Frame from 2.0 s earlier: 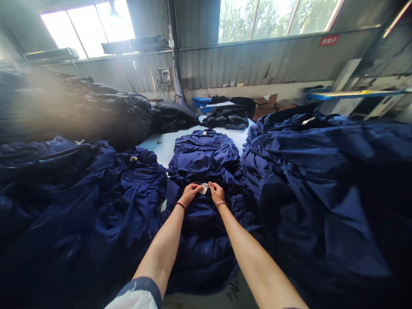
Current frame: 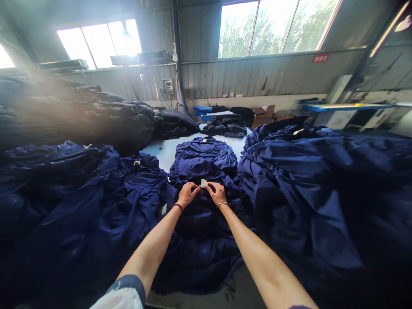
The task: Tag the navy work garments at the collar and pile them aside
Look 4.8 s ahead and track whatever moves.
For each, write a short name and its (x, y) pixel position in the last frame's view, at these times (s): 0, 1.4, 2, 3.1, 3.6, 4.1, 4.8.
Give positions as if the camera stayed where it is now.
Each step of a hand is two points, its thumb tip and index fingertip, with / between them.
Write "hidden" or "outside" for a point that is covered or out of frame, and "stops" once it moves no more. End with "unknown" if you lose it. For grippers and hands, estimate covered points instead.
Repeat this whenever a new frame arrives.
navy work garment: (203, 236) (200, 236) (195, 242) outside (42, 246) (103, 211) (134, 208)
left hand: (200, 188)/(199, 187) (188, 197)/(188, 190) (184, 195)/(189, 187) (80, 167)/(84, 154) (56, 150)/(64, 138) (106, 148)/(112, 148) (128, 172)/(127, 165)
right hand: (207, 186)/(207, 184) (208, 196)/(212, 189) (208, 190)/(211, 189) (125, 165)/(134, 162) (96, 157)/(106, 152) (134, 157)/(135, 151) (139, 172)/(149, 163)

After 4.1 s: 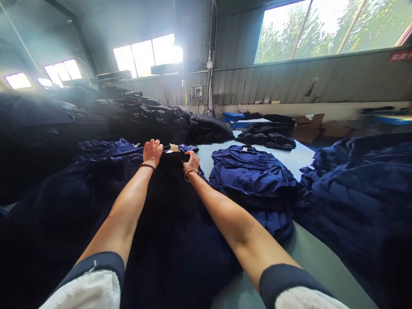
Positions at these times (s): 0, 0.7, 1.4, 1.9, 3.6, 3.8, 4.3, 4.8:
navy work garment: (171, 223) (182, 219) (190, 216) stops
left hand: (161, 149)/(164, 150) (170, 175)/(168, 167) (211, 172)/(213, 169) (228, 188)/(230, 182) (246, 158)/(248, 160) (239, 159)/(241, 157) (267, 187)/(252, 163) (231, 175)/(243, 168)
right hand: (183, 162)/(185, 155) (182, 177)/(190, 168) (223, 174)/(223, 168) unknown

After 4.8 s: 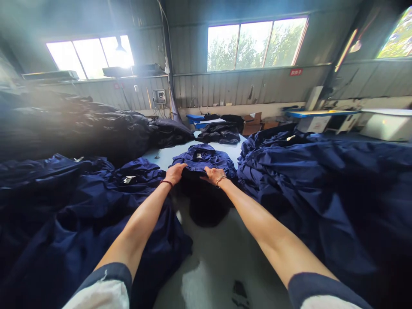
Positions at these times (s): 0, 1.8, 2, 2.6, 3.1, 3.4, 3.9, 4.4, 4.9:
navy work garment: (200, 172) (205, 218) (204, 224) (203, 226) (205, 236) (209, 250) (206, 240) stops
left hand: (178, 174)/(188, 166) (191, 236)/(195, 230) (195, 207)/(195, 199) (199, 194)/(196, 183) (200, 210)/(196, 196) (202, 221)/(198, 206) (201, 191)/(200, 185) (198, 187)/(200, 185) (200, 191)/(200, 186)
right hand: (202, 179)/(205, 172) (229, 230)/(222, 220) (214, 207)/(213, 201) (205, 190)/(207, 182) (210, 205)/(210, 195) (212, 214)/(213, 204) (209, 189)/(207, 186) (208, 185)/(208, 188) (210, 190)/(209, 186)

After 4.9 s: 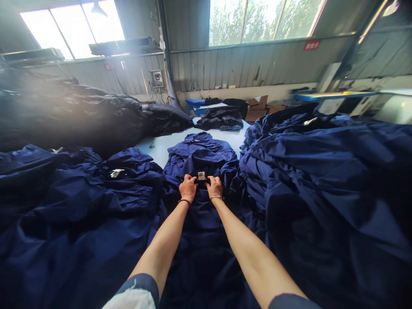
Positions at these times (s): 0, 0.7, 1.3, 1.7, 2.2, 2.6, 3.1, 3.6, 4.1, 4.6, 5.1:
navy work garment: (202, 236) (203, 242) (203, 247) (203, 249) stops
left hand: (196, 185)/(196, 179) (196, 186)/(198, 187) (195, 189)/(198, 188) (199, 189)/(197, 188) (198, 188)/(194, 187) (196, 188)/(196, 188) (199, 190)/(199, 191) (201, 193)/(200, 192) (199, 190)/(199, 193) (200, 191)/(200, 194) (194, 186)/(198, 192)
right hand: (207, 183)/(207, 179) (207, 185)/(206, 184) (208, 187)/(204, 188) (209, 189)/(204, 190) (202, 189)/(202, 188) (203, 187)/(203, 188) (203, 187)/(202, 189) stops

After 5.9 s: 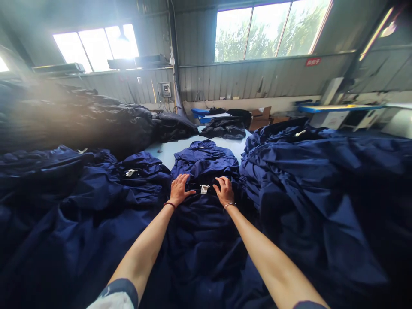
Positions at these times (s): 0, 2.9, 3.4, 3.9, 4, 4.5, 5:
navy work garment: (205, 242) (129, 274) (88, 242) (128, 220) (130, 218) (146, 220) (152, 219)
left hand: (194, 191)/(190, 176) (109, 187)/(114, 168) (55, 150)/(70, 147) (99, 154)/(107, 150) (103, 156)/(108, 150) (117, 175)/(120, 167) (128, 166)/(127, 161)

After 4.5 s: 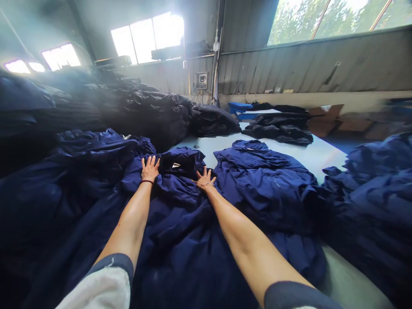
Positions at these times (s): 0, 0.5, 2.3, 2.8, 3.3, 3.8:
navy work garment: (180, 227) (190, 231) (164, 221) stops
navy work garment: (265, 179) (265, 179) hidden (271, 202) (268, 216) (265, 222)
left hand: (157, 169)/(160, 160) (171, 162)/(170, 155) unknown
right hand: (191, 180)/(195, 172) (208, 174)/(210, 167) unknown

